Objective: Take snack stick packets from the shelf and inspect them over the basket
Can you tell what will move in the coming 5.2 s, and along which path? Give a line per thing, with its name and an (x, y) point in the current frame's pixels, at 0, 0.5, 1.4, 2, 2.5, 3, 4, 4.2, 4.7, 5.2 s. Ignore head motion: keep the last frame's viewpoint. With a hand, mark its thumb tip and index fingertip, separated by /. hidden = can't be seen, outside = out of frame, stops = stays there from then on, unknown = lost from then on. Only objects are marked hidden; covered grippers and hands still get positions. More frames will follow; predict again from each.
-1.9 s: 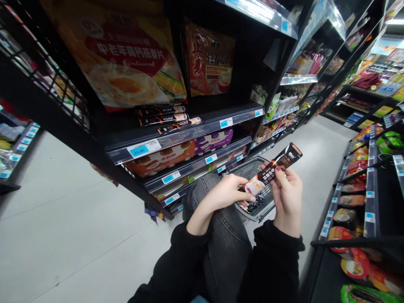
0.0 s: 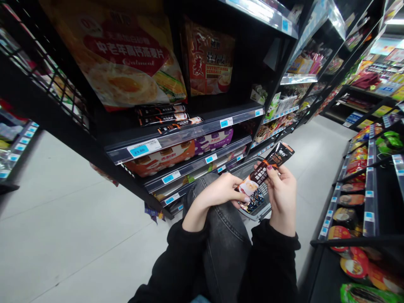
black and orange stick packet: (265, 171) (264, 171) (263, 170) (256, 156) (247, 193) hidden hidden hidden hidden hidden
black and orange stick packet: (180, 125) (180, 125) (180, 125) (180, 125) (180, 124) (184, 112) (263, 189) (265, 192) (260, 187) (258, 182)
left hand: (252, 203)/(252, 198) (253, 206)/(249, 201) (253, 207)/(247, 203) (256, 191)/(249, 191) (174, 124)/(168, 123) (178, 115)/(175, 113) (259, 199)/(263, 190) (262, 196)/(264, 192) (260, 188)/(258, 186) (262, 184)/(254, 187)
right hand: (268, 166)/(268, 163) (257, 174)/(261, 166) (256, 171)/(260, 164) (247, 175)/(246, 169) (247, 186)/(245, 190) (255, 178)/(252, 182) (274, 188)/(271, 176) (278, 192)/(277, 178) (268, 192)/(271, 171) (265, 178)/(264, 169)

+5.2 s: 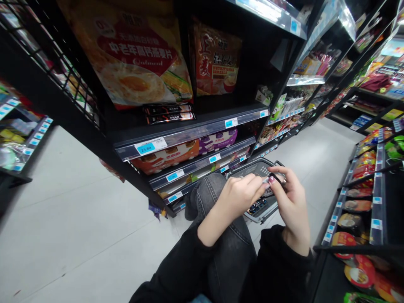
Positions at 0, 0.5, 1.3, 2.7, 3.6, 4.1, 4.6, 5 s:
black and orange stick packet: (265, 183) (273, 185) (283, 184) (253, 172) (221, 172) (256, 154) (273, 165) (270, 175)
left hand: (268, 186)/(259, 188) (262, 190)/(267, 184) (259, 190)/(268, 178) (228, 155)/(224, 153) (232, 159)/(228, 157) (247, 179)/(245, 158) (249, 177)/(252, 163) (253, 183)/(251, 172)
right hand: (271, 179)/(270, 170) (298, 170)/(294, 165) (309, 172)/(312, 168) (278, 183)/(273, 185) (222, 191)/(224, 196) (241, 171)/(238, 168) (273, 170)/(277, 152) (285, 170)/(290, 163)

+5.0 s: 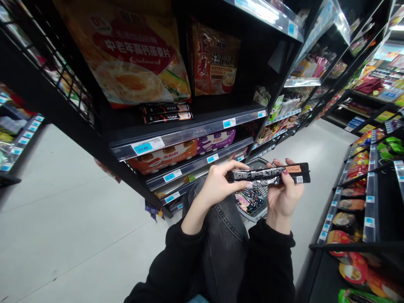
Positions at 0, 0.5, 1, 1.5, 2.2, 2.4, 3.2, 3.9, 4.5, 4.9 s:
black and orange stick packet: (268, 175) (265, 200) (271, 174) (270, 177) (277, 161) (286, 165) hidden hidden hidden hidden
black and orange stick packet: (168, 117) (168, 117) (168, 117) (168, 117) (168, 117) (168, 117) (171, 117) (237, 140) (263, 180) (266, 180)
left hand: (251, 183)/(249, 172) (253, 201)/(260, 218) (266, 191)/(261, 187) (257, 201)/(248, 198) (263, 187)/(253, 197) (251, 182)/(249, 192) (172, 122)/(168, 116) (227, 147)/(225, 142) (271, 190)/(268, 178) (265, 183)/(259, 183)
right hand: (283, 170)/(287, 163) (311, 183)/(279, 191) (275, 170)/(272, 167) (281, 167)/(275, 167) (268, 164)/(264, 163) (279, 169)/(276, 169) unknown

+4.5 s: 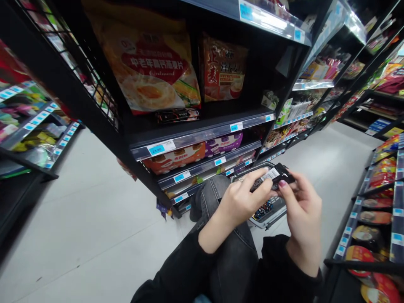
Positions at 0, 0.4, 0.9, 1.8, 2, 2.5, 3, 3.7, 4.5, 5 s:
black and orange stick packet: (263, 180) (266, 181) (290, 189) (256, 174) (243, 172) (230, 161) (271, 180) (279, 191) (275, 176) (269, 179)
left hand: (273, 192)/(271, 179) (268, 184)/(262, 184) (271, 201)/(279, 183) (233, 157)/(229, 155) (216, 152)/(218, 154) (237, 159)/(238, 161) (272, 200)/(274, 184) (262, 211)/(265, 202) (248, 179)/(249, 162) (244, 175)/(242, 167)
right hand: (281, 183)/(283, 171) (280, 184)/(277, 179) (312, 179)/(313, 184) (291, 181)/(295, 173) (262, 179)/(263, 173) (238, 183)/(246, 186) (282, 173)/(285, 173) (316, 181)/(314, 192) (319, 181)/(318, 185) (308, 181)/(313, 178)

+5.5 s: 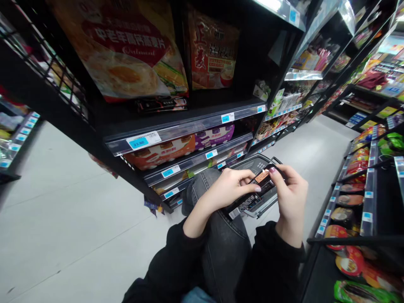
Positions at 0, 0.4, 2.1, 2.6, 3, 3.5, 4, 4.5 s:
black and orange stick packet: (251, 192) (276, 188) hidden hidden hidden hidden hidden hidden
black and orange stick packet: (162, 104) (162, 104) (160, 103) (234, 136) (261, 181) (267, 179) (260, 181) (259, 178)
left hand: (262, 190)/(258, 187) (248, 211)/(249, 202) (162, 112)/(159, 107) (220, 152)/(218, 148) (248, 188)/(246, 177) (258, 184)/(263, 174) (262, 184)/(252, 181) (263, 184)/(249, 181)
right hand: (269, 168)/(268, 170) (314, 170)/(311, 172) (244, 200)/(243, 206) (274, 166)/(272, 158) (304, 182)/(300, 161) (286, 177)/(285, 163) (268, 184)/(272, 166) (268, 180)/(269, 161)

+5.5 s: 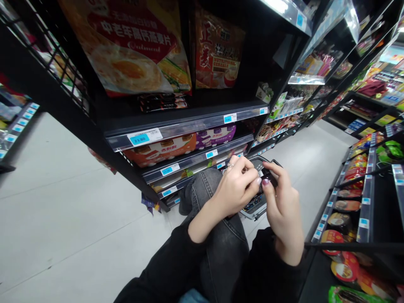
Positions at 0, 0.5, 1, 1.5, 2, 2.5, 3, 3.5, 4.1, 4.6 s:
black and orange stick packet: (259, 176) (261, 208) (283, 200) (273, 176) (227, 163) (251, 160) (269, 173) (268, 179) (271, 178) (258, 174)
left hand: (260, 177)/(254, 184) (282, 196)/(273, 185) (255, 218)/(261, 209) (240, 167)/(241, 162) (201, 142)/(203, 144) (256, 173)/(255, 164) (271, 191)/(266, 182) (267, 185)/(269, 188) (247, 180)/(248, 179) (229, 156)/(234, 156)
right hand: (266, 182)/(263, 164) (286, 182)/(285, 172) (322, 180)/(330, 177) (311, 175)/(318, 169) (252, 170)/(254, 173) (270, 170)/(271, 164) (280, 173)/(288, 164) (276, 173)/(284, 167) (307, 172)/(306, 180) (283, 174)/(285, 175)

